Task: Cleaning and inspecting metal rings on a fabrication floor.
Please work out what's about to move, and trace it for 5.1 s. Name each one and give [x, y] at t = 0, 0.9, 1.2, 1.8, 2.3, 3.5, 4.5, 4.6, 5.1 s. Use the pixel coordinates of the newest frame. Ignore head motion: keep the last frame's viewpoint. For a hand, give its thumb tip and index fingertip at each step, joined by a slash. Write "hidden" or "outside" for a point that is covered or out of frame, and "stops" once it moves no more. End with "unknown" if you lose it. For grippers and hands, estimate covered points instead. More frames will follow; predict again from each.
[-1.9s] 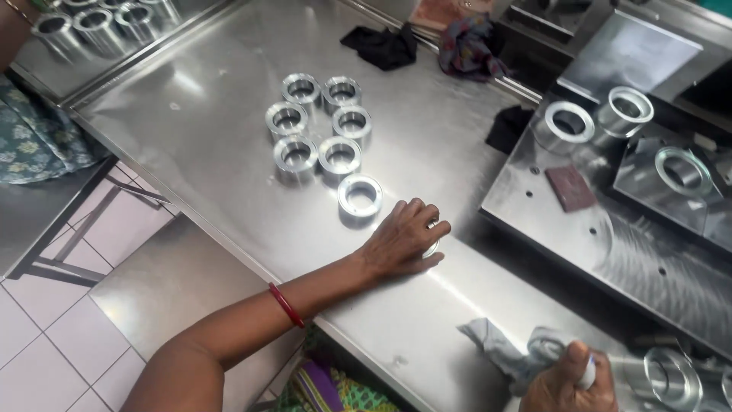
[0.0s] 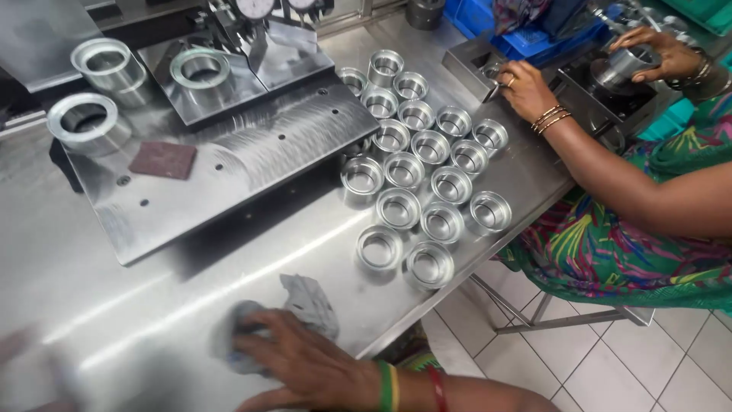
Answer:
grey cloth: [286, 315] [360, 293] [361, 283] stops
metal ring: [429, 264] [509, 284] [505, 251] [436, 20] [426, 23] [402, 240] stops
metal ring: [379, 248] [379, 248] [487, 245] [465, 245] [465, 245] [448, 32] [451, 178] [390, 202] [362, 260]
metal ring: [441, 222] [441, 222] [441, 222] [441, 222] [441, 222] [441, 222] [471, 264] [486, 234] [430, 16]
right hand: [253, 401]/[253, 348] [493, 317]/[499, 296] [527, 262]/[513, 257] [425, 49]/[429, 34] [515, 216]/[521, 205] [433, 68]/[443, 55] [484, 286]/[483, 264] [505, 260]/[498, 241] [418, 51]/[424, 31]

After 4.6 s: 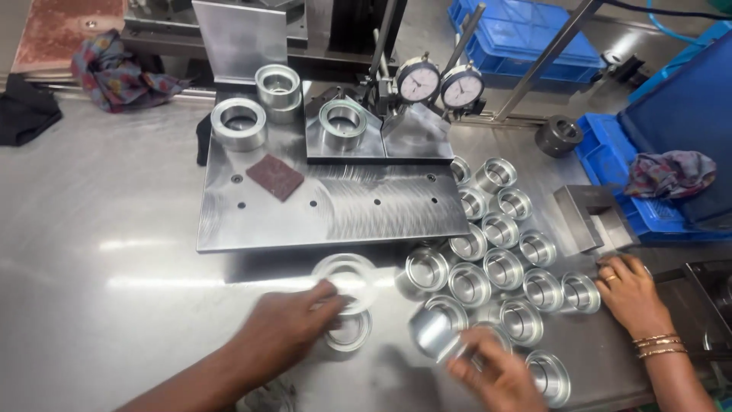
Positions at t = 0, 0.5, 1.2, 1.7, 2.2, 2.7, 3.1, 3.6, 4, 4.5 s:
metal ring: [347, 328] [347, 328] [347, 328] [347, 328] [347, 328] [347, 328] [347, 328] [347, 328] [347, 328] [307, 341]
metal ring: [344, 283] [309, 330] [294, 330] [294, 330] [294, 330] [294, 330] [294, 330] [294, 330] [266, 336] [229, 344]
metal ring: [435, 332] [421, 119] [439, 209] [310, 271] [313, 286] [313, 286] [313, 286] [313, 286] [301, 277] [255, 284]
metal ring: [446, 311] [446, 311] [448, 307] [446, 174] [421, 123] [425, 166] [396, 280] [367, 274] [352, 282] [310, 285]
metal ring: [506, 339] [506, 339] [506, 339] [506, 339] [496, 344] [487, 349] [485, 336] [412, 113] [417, 107] [413, 242]
left hand: [337, 324]/[341, 304] [313, 332]/[304, 325] [426, 235]/[427, 222] [307, 301]/[313, 280] [397, 213]/[402, 184] [418, 188]/[417, 183] [396, 317]/[390, 306] [369, 308]/[359, 292] [337, 331]/[344, 291] [296, 331]/[299, 297]
right hand: [451, 362]/[449, 340] [407, 144]/[415, 129] [427, 339]/[440, 319] [437, 199]/[450, 185] [406, 141]/[415, 125] [452, 358]/[481, 339] [487, 344]/[490, 334] [401, 143]/[411, 130] [395, 121]/[410, 113] [409, 269]/[421, 248]

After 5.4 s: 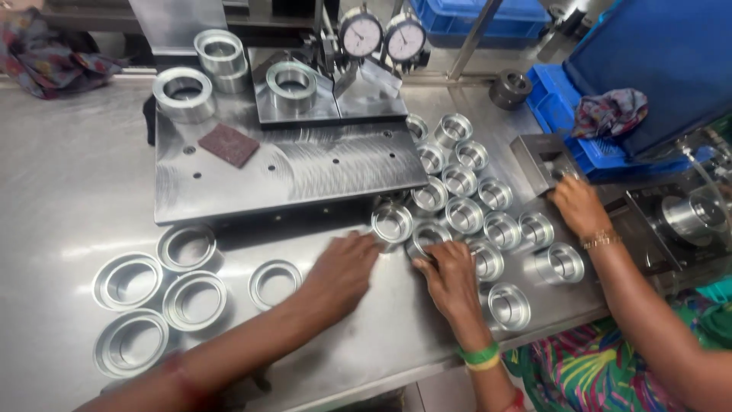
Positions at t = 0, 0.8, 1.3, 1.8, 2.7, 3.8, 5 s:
metal ring: [276, 285] [276, 285] [276, 285] [276, 285] [276, 285] [276, 285] [234, 278]
metal ring: [430, 240] [363, 80] [387, 174] [370, 224] [337, 318] [337, 318] [256, 339]
metal ring: [391, 223] [345, 181] [361, 89] [368, 92] [372, 86] [358, 244] [299, 288]
metal ring: [429, 195] [429, 195] [429, 195] [429, 195] [429, 197] [434, 178] [341, 236]
left hand: [357, 271]/[371, 247] [340, 217]/[339, 208] [362, 118]/[366, 103] [362, 114]/[369, 106] [372, 108]/[376, 101] [362, 271]/[359, 262] [250, 324]/[287, 284]
right hand: [421, 259]/[431, 245] [343, 98]/[358, 90] [391, 209]/[392, 188] [653, 232]/[648, 221] [560, 209]/[553, 202] [440, 209]/[445, 192] [361, 264]/[363, 236]

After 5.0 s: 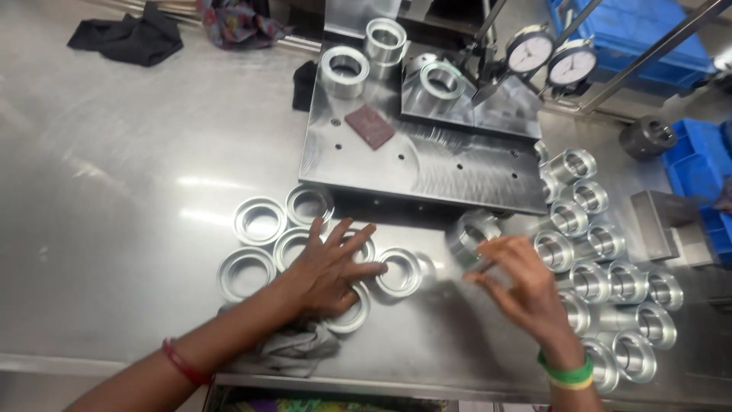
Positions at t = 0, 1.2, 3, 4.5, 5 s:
metal ring: [352, 246] [385, 211] stops
metal ring: [472, 237] [385, 291] hidden hidden hidden
metal ring: hidden [538, 235] [456, 311] hidden hidden
metal ring: hidden hidden [513, 101] [468, 301] [451, 308]
metal ring: hidden hidden hidden [470, 239] [446, 262]
metal ring: hidden hidden hidden [564, 348] [539, 99]
left hand: [345, 292]/[383, 266] [478, 232]/[488, 220] [493, 124]/[501, 115] [464, 261]/[465, 253] [434, 300]/[434, 278]
right hand: [469, 269]/[478, 243] [551, 251]/[544, 243] outside [559, 359]/[563, 347] [506, 129]/[519, 116]

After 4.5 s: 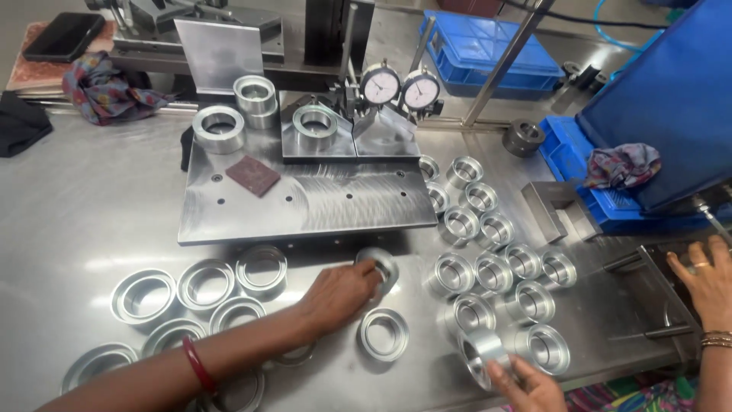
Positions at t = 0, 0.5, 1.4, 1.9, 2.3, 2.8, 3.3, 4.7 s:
metal ring: [383, 334] [372, 345] [280, 402] [280, 402] [280, 402] hidden hidden hidden
metal ring: [375, 271] [366, 298] [345, 336] [339, 331] [338, 348] [338, 348] hidden hidden
metal ring: [485, 357] [390, 135] [364, 229] [381, 285] [360, 305] [338, 330] hidden hidden
metal ring: [472, 314] [472, 314] [472, 314] [472, 314] [462, 317] [429, 242] [382, 116] hidden
metal ring: [453, 272] [453, 272] [453, 272] [453, 272] [453, 272] [453, 272] hidden [385, 124]
left hand: [373, 294]/[373, 285] [360, 340]/[358, 317] [297, 366]/[324, 321] [337, 327]/[339, 291] [377, 320]/[369, 309] [372, 225]/[370, 215] [362, 156]/[372, 121] [360, 228]/[356, 214]
right hand: [491, 369]/[494, 355] [383, 163]/[391, 150] [382, 261]/[383, 236] [386, 297]/[381, 277] [448, 342]/[457, 327] [437, 252]/[438, 243] [380, 140]/[379, 122] [366, 146]/[376, 138]

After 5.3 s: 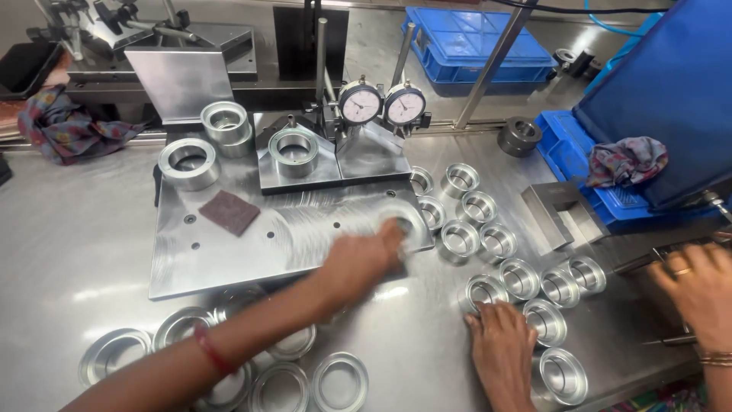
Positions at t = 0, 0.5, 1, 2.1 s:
metal ring: [400, 225] [358, 321] [348, 339] [348, 339]
metal ring: [486, 295] [380, 166] [360, 143] [378, 291]
left hand: [382, 259]/[392, 238] [342, 330]/[337, 331] [359, 186]/[369, 146] [368, 318]/[367, 312]
right hand: [461, 318]/[480, 303] [378, 193]/[381, 175] [386, 179]/[391, 161] [362, 172]/[367, 161]

